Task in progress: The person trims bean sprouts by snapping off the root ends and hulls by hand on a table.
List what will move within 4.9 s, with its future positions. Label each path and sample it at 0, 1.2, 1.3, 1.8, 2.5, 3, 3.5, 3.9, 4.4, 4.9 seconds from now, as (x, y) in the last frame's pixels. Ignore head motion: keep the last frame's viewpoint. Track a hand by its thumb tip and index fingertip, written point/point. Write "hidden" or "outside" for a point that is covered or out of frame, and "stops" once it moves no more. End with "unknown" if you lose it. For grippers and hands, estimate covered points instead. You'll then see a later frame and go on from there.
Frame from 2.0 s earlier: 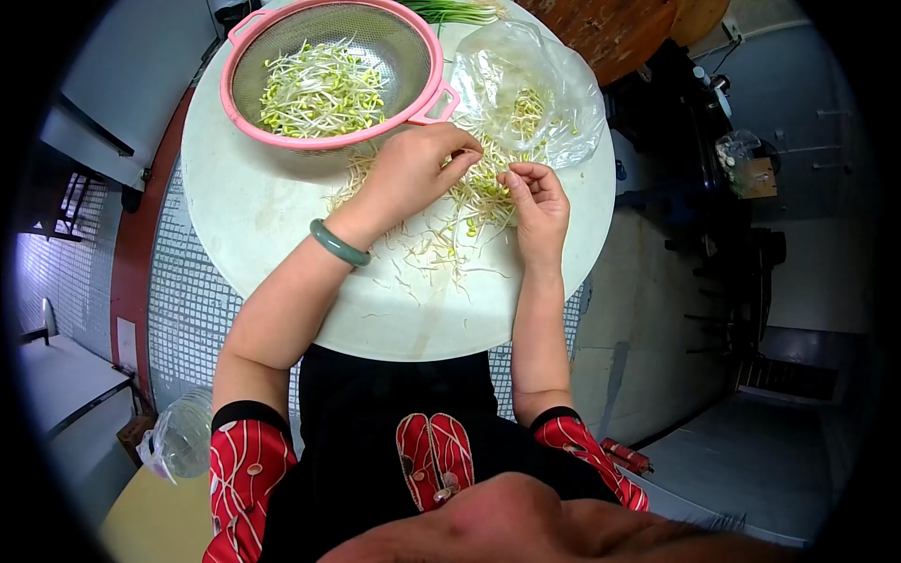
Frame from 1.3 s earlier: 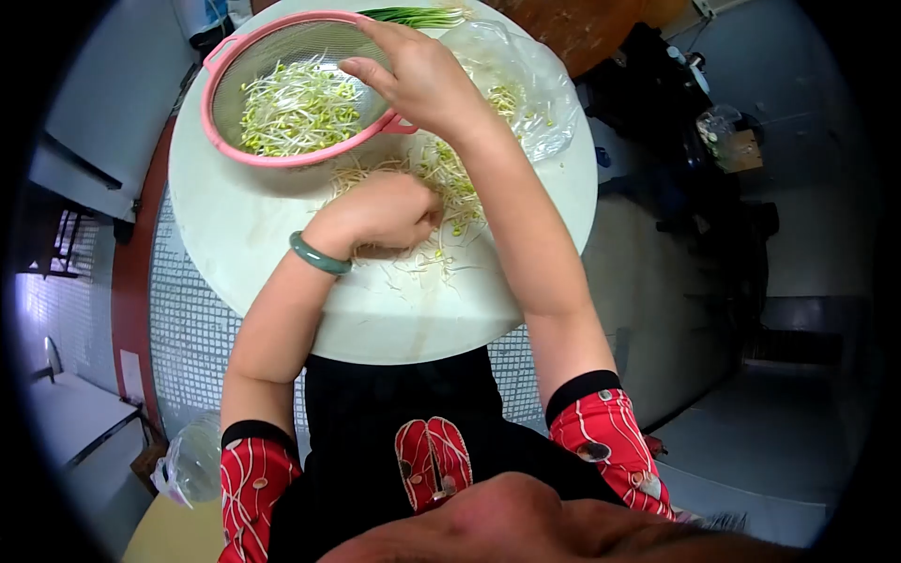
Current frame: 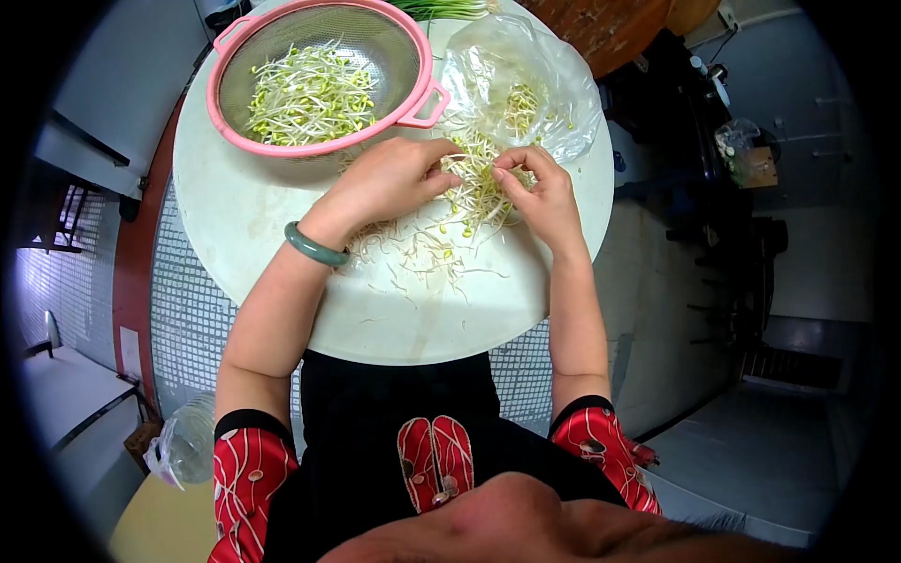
white bean sprout: hidden hidden hidden (474, 177) (523, 123) (382, 99) hidden hidden hidden hidden
small bunch of yellow-headed bean sprouts: hidden hidden hidden hidden hidden hidden (536, 140) (523, 155) (473, 155) (467, 161)
left hand: (456, 174)/(450, 168) (446, 185)/(451, 173) (450, 183)/(451, 174) (460, 183)/(455, 172) (452, 188)/(449, 188) (453, 245)/(449, 240) (473, 199)/(471, 194) (473, 181)/(474, 181) (467, 158)/(469, 149) (477, 166)/(481, 158)
right hand: (498, 174)/(505, 168) (497, 172)/(490, 151) (498, 173)/(488, 157) (490, 183)/(489, 175) (527, 130)/(525, 122) (503, 149)/(507, 143) (549, 156)/(553, 150) (532, 162)/(521, 152) (482, 167)/(482, 165) (474, 176)/(474, 173)

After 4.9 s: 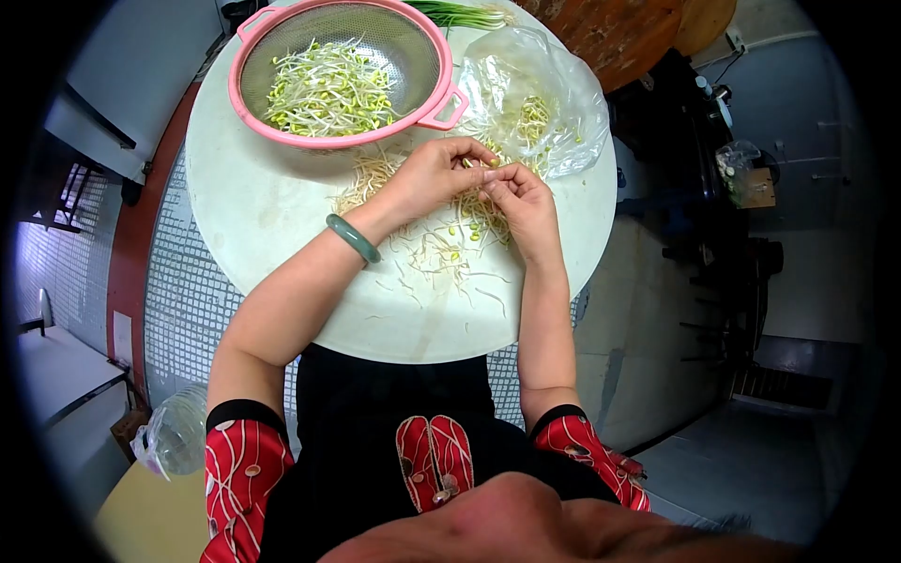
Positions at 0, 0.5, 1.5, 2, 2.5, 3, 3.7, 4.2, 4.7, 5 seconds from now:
small bunch of yellow-headed bean sprouts: (481, 166) (465, 149) (474, 165) (461, 161) (454, 160) (454, 160) (461, 172) (468, 156) (482, 184) (479, 184)
left hand: (491, 171)/(494, 164) (486, 156)/(484, 156) (486, 169)/(489, 172) (480, 168)/(478, 171) (475, 159)/(475, 161) (476, 155)/(477, 158) (483, 174)/(480, 178) (482, 166)/(476, 177) (498, 187)/(489, 201) (494, 178)/(499, 193)
right hand: (487, 181)/(487, 178) (505, 181)/(500, 177) (498, 182)/(496, 178) (503, 184)/(502, 177) (512, 182)/(510, 173) (534, 177)/(527, 178) (514, 186)/(510, 176) (524, 188)/(520, 181) (508, 191)/(502, 180) (525, 179)/(522, 173)

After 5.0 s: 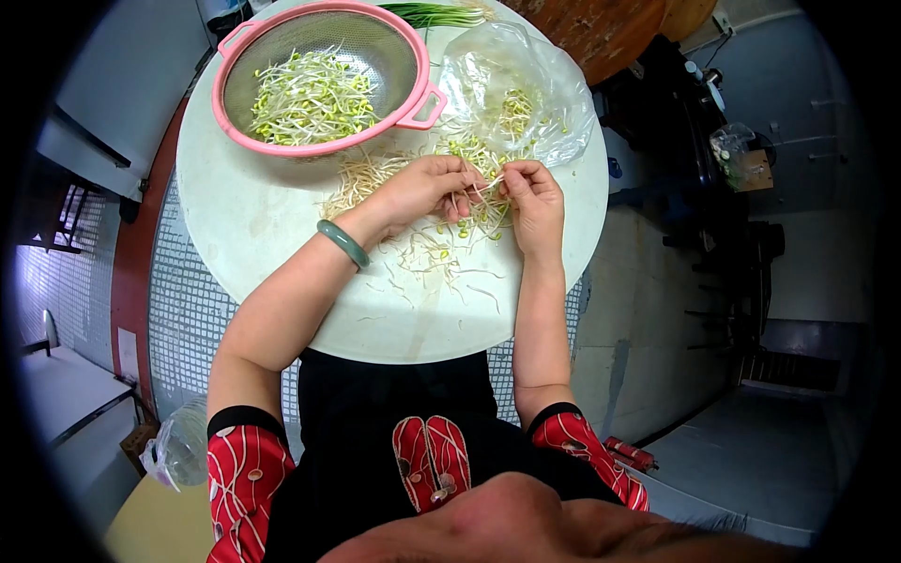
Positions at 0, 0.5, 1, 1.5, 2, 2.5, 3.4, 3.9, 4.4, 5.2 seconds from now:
small bunch of yellow-headed bean sprouts: (462, 180) (459, 154) (453, 153) (463, 165) (465, 178) (469, 188) (460, 172) (444, 156) (447, 163) (438, 157)
left hand: (476, 173)/(482, 189) (472, 165)/(482, 163) (471, 161)/(478, 165) (473, 164)/(480, 170) (476, 177)/(478, 185) (475, 195)/(471, 206) (464, 163)/(472, 172) (456, 146)/(470, 154) (455, 158)/(466, 162) (452, 151)/(463, 154)
right hand: (508, 172)/(505, 166) (499, 169)/(496, 167) (506, 172)/(501, 169) (516, 172)/(519, 166) (496, 177)/(493, 167) (482, 188)/(478, 166) (471, 191)/(476, 189) (478, 180)/(482, 173) (481, 182)/(484, 177) (461, 189)/(464, 176)

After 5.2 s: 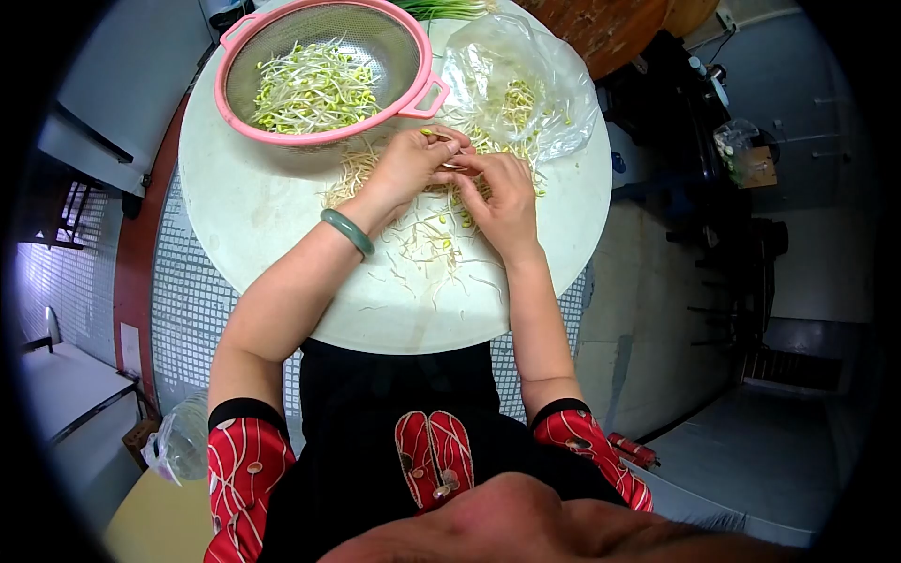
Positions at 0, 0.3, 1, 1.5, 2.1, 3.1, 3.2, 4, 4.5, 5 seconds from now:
small bunch of yellow-headed bean sprouts: (441, 146) (442, 150) (326, 84) hidden hidden hidden hidden hidden hidden hidden
small bunch of white bean sprouts: hidden hidden hidden hidden (491, 237) (463, 229) (469, 235) (470, 250) (462, 247) (439, 218)
left hand: (455, 140)/(465, 144) (457, 144)/(467, 148) (331, 92)/(338, 70) (424, 217)/(439, 206) (480, 246)/(481, 234) (472, 229)/(472, 230) (483, 241)/(481, 243) (481, 267)/(467, 269) (462, 256)/(467, 254) (463, 210)/(466, 212)
right hand: (463, 177)/(466, 164) (464, 176)/(467, 168) (465, 244)/(464, 235) (479, 251)/(482, 239) (502, 241)/(508, 233) (495, 280)/(505, 271) (495, 276)/(505, 269) (500, 260)/(511, 257) (514, 244)/(516, 235) (496, 234)/(504, 233)

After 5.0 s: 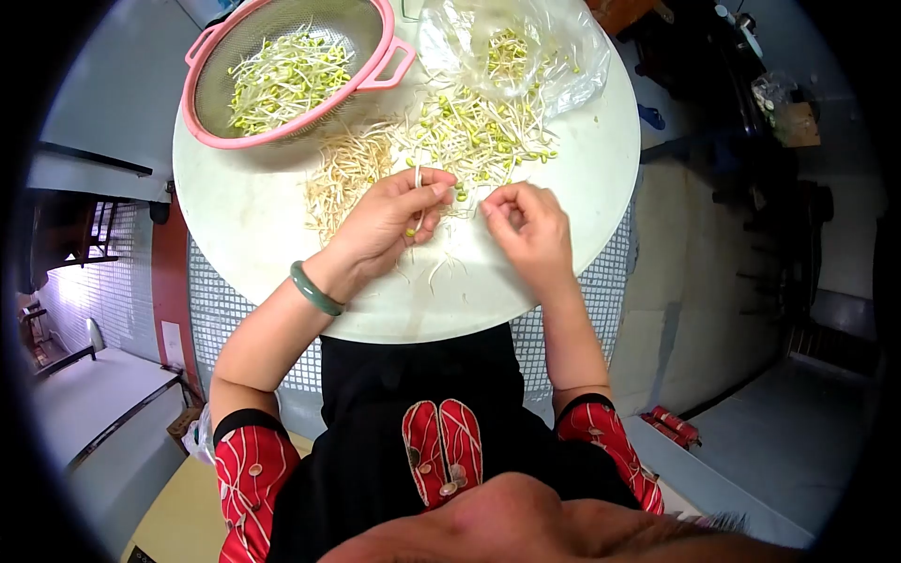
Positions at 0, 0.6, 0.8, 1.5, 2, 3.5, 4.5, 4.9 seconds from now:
small bunch of white bean sprouts: (418, 197) (424, 206) (425, 207) (422, 226) (421, 233) hidden hidden hidden
small bunch of curved bean sprouts: hidden hidden hidden hidden hidden (436, 107) (398, 104) (400, 108)
left hand: (444, 185)/(450, 186) (450, 215)/(451, 212) (452, 216)/(451, 215) (445, 243)/(446, 236) (444, 248)/(445, 244) (423, 119)/(425, 99) (402, 108)/(410, 107) (414, 108)/(418, 113)
right hand: (487, 208)/(496, 206) (503, 203)/(499, 185) (501, 207)/(501, 197) (486, 233)/(491, 218) (489, 234)/(484, 222) (446, 107)/(451, 90) (423, 166)/(422, 156) (445, 126)/(445, 118)

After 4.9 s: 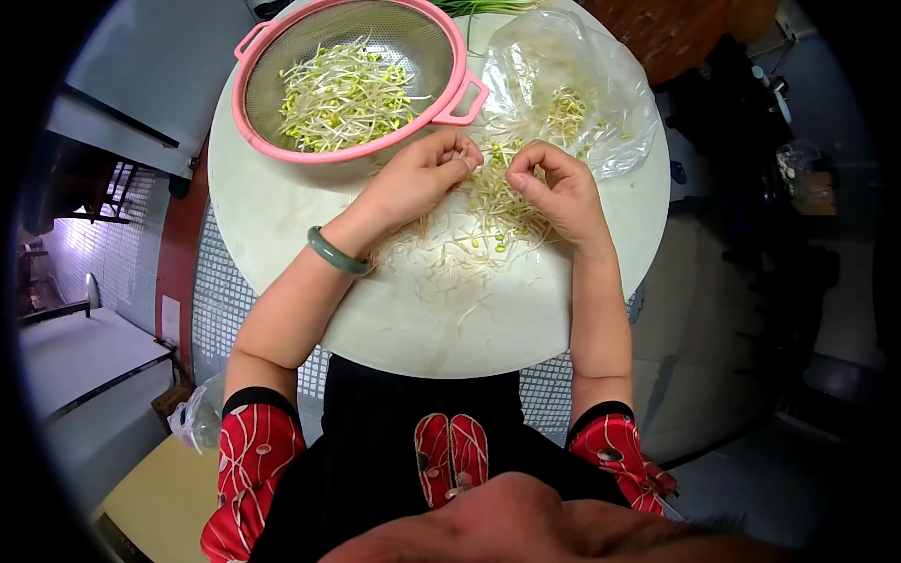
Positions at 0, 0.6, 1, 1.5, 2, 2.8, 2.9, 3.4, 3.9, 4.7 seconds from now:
small bunch of curved bean sprouts: (463, 156) (468, 156) (476, 164) (469, 165) (471, 173) (448, 144) (448, 144) (474, 160) (355, 72) hidden
left hand: (478, 160)/(479, 164) (478, 157)/(477, 165) (493, 171)/(497, 169) (492, 170)/(485, 171) (487, 167)/(477, 168) (470, 146)/(463, 141) (470, 146)/(463, 141) (493, 170)/(487, 166) (365, 82)/(353, 57) (499, 181)/(503, 174)
right hand: (504, 184)/(505, 175) (511, 174)/(509, 162) (509, 159)/(505, 148) (517, 148)/(510, 142) (539, 149)/(539, 142) (507, 189)/(502, 189) (508, 189)/(503, 190) (541, 157)/(529, 151) (551, 166)/(555, 162) (570, 161)/(569, 159)

